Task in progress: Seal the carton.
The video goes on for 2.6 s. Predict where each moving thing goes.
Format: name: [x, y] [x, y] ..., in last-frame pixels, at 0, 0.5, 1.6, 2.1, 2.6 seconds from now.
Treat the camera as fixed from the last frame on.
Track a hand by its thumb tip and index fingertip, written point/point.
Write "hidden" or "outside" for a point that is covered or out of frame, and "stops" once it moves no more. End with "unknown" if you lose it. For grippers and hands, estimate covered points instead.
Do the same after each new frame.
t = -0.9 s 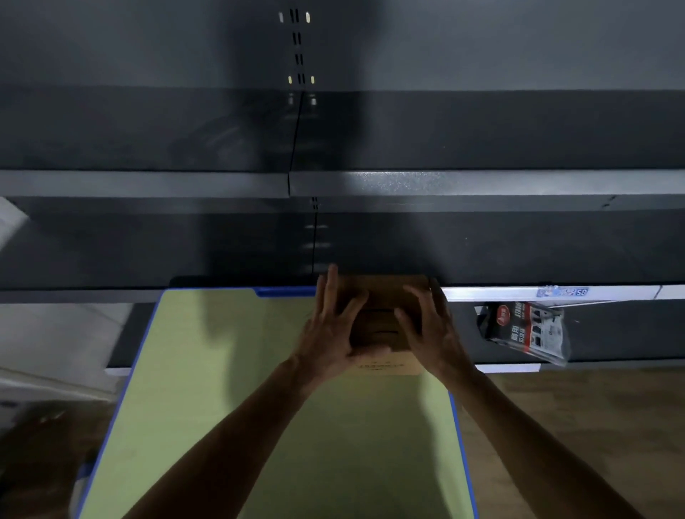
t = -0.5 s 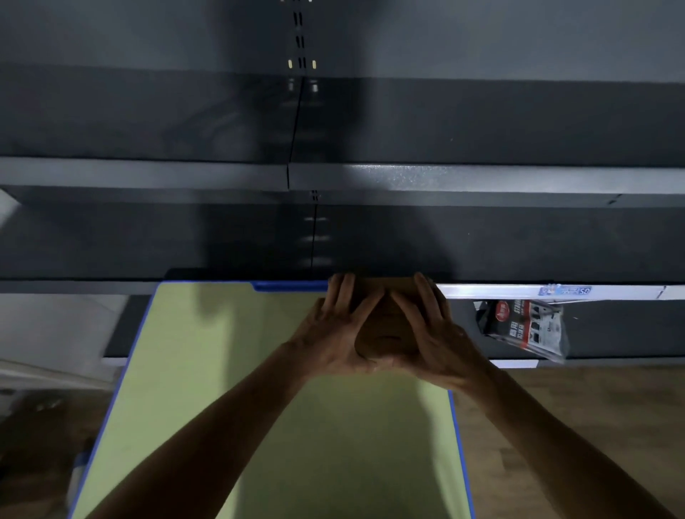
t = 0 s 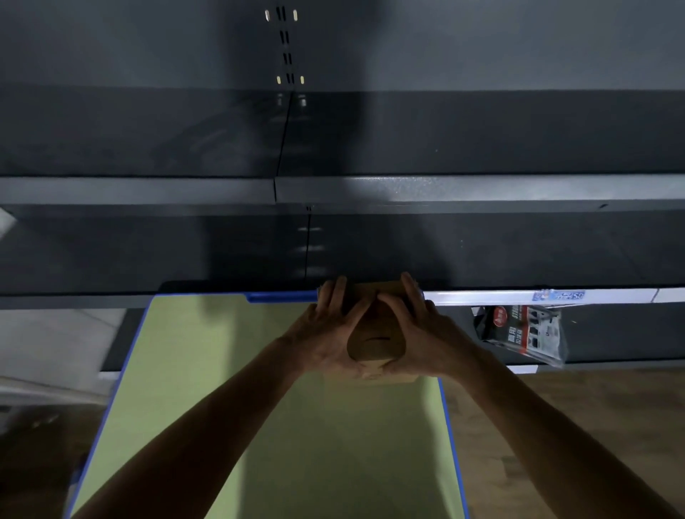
small brown cardboard carton: [376, 332] [378, 334] [377, 333] [377, 338] [379, 346]
left hand: [372, 375]/[374, 293] [368, 377]/[372, 293] [375, 371]/[371, 290] [380, 377]/[366, 294] [376, 374]/[359, 307]
right hand: [379, 369]/[382, 296] [391, 373]/[380, 291] [391, 368]/[381, 292] [377, 376]/[383, 296] [375, 368]/[396, 305]

